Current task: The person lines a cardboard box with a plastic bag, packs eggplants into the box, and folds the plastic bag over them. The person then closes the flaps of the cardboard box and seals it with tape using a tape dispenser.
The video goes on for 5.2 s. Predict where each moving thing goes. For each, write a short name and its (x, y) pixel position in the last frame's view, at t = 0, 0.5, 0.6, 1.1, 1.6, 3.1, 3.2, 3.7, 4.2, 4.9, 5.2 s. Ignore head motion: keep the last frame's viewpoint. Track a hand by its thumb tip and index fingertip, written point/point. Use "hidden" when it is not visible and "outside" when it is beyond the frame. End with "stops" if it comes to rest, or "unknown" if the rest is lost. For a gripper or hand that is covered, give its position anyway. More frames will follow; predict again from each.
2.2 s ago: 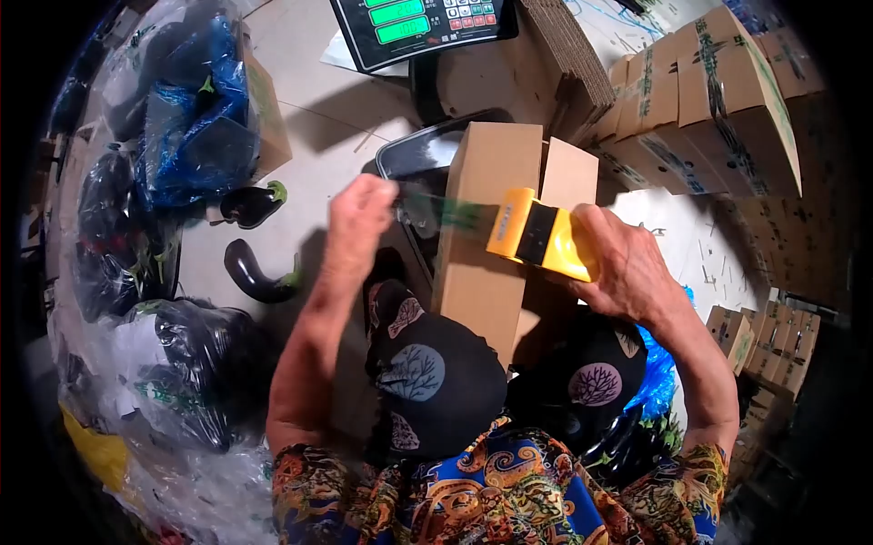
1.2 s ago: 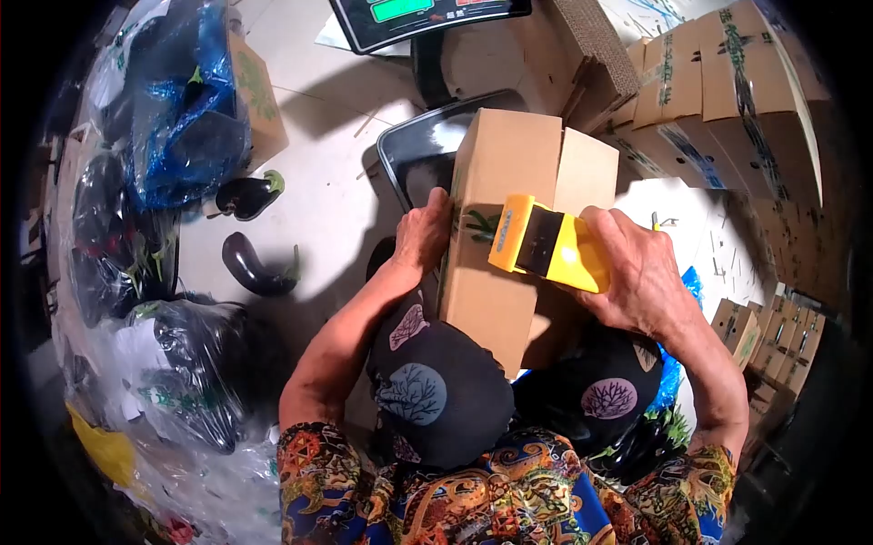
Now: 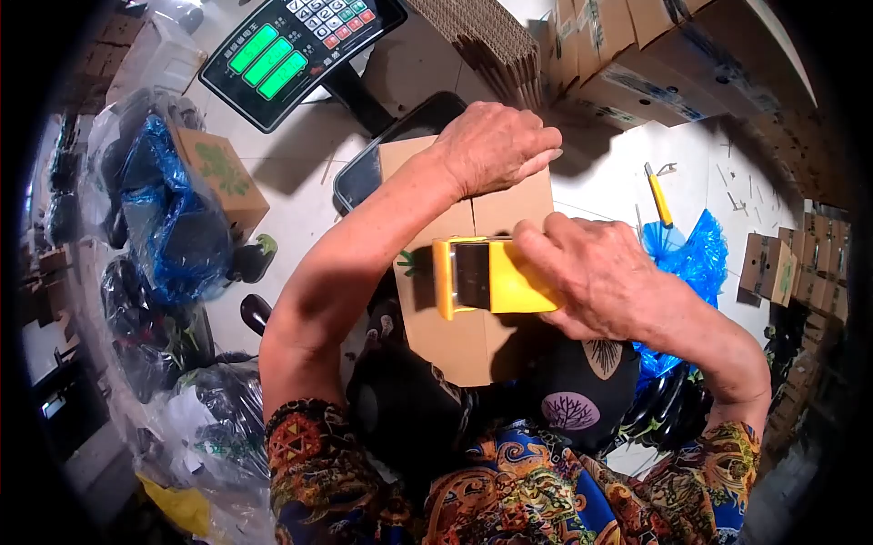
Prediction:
cardboard box with green print: (471, 252) (477, 257) (474, 255) (467, 255) (464, 238) (435, 229) (447, 233) (462, 235) (422, 230) (420, 216) (418, 216)
yellow tape dispenser: (491, 277) (600, 256) (596, 256) (581, 256) (456, 234) (545, 246) (559, 254) (453, 223) (458, 227) (580, 259) (576, 255)
left hand: (548, 156)/(535, 145) (542, 157)/(536, 145) (540, 163)/(538, 148) (387, 242)/(409, 232) (341, 188)/(377, 180) (354, 191)/(395, 187) (367, 187)/(411, 184) (362, 184)/(399, 172) (347, 169)/(363, 169) (337, 165)/(351, 183) (335, 165)/(348, 184)
right hand: (549, 302)/(535, 245) (610, 273)/(614, 234) (600, 271)/(607, 233) (575, 269)/(586, 235) (502, 271)/(512, 220) (547, 265)/(559, 234) (562, 272)/(575, 240) (497, 261)/(514, 209) (503, 264)/(512, 214) (584, 279)/(597, 252) (590, 275)/(602, 253)

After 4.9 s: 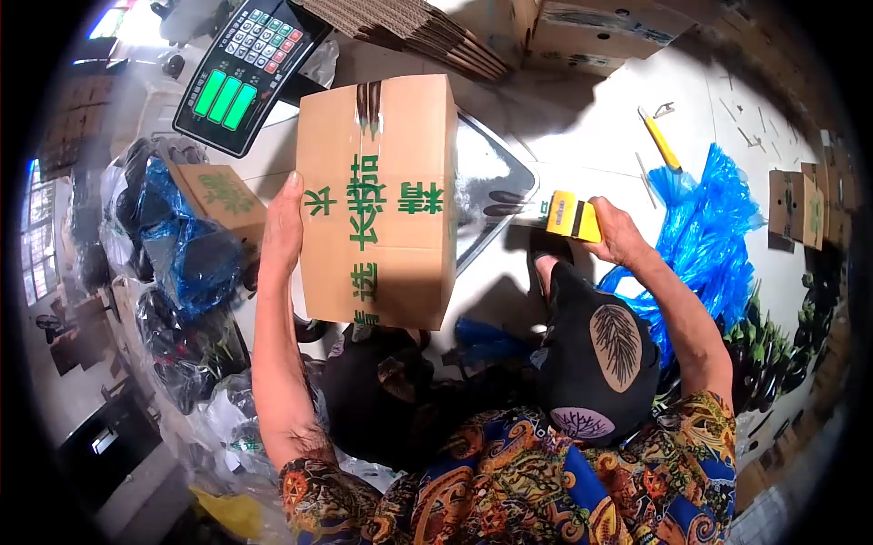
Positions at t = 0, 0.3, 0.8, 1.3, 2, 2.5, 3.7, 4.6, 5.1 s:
cardboard box with green print: (375, 202) (376, 202) (385, 204) (495, 215) (412, 216) (444, 210) (373, 238) (461, 203) (456, 205)
yellow tape dispenser: (572, 218) (567, 214) (487, 187) (587, 103) (518, 113) (583, 167) (388, 226) (353, 231) (362, 225)
left hand: (293, 173)/(318, 184) (293, 173)/(317, 186) (300, 173)/(332, 168) (508, 236)/(515, 174) (299, 224)/(318, 217) (323, 181)/(316, 161) (246, 251)/(255, 257) (359, 215)/(369, 214) (351, 194)/(335, 190)
right hand: (579, 238)/(590, 207) (586, 234)/(594, 208) (512, 212)/(518, 177) (604, 82)/(586, 82) (548, 90)/(527, 93) (604, 174)/(585, 132) (464, 253)/(427, 186) (404, 249)/(374, 198) (400, 246)/(366, 196)

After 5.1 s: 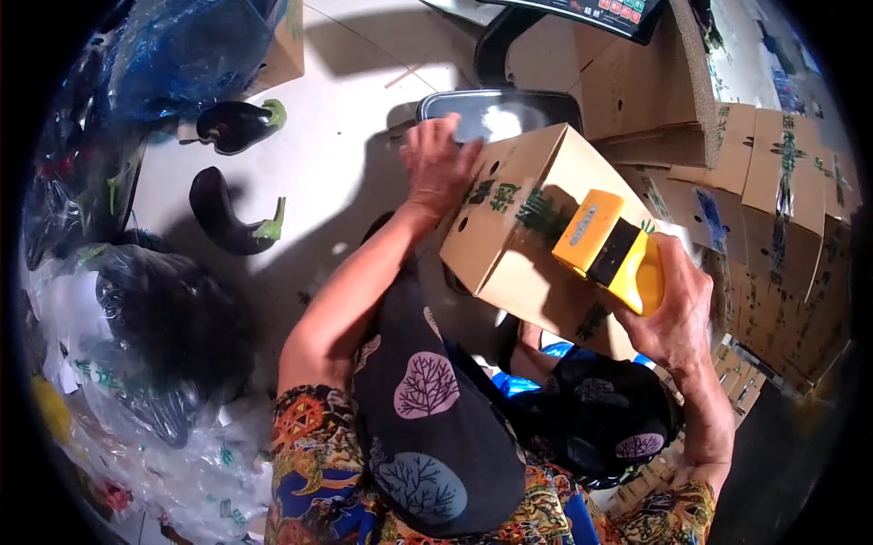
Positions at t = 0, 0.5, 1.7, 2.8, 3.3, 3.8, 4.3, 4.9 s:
cardboard box with green print: (546, 238) (571, 249) (627, 281) (630, 292) (634, 304) (585, 264) (651, 329) (697, 389)
yellow tape dispenser: (611, 252) (625, 264) (664, 323) (617, 304) (606, 343) stops
left hand: (475, 146)/(460, 125) (601, 153)/(579, 128) (596, 147)/(573, 123) (586, 149)/(563, 111) (597, 167)/(591, 165) (563, 139)/(561, 157) (714, 265)/(692, 278) (742, 365)/(725, 365)
right hand: (617, 294)/(644, 241) (632, 303)/(654, 253) (642, 332)/(661, 313) (587, 288)/(597, 277) (614, 287)/(583, 281) (610, 274)/(577, 267) (646, 363)/(629, 344) (689, 457)/(688, 439)

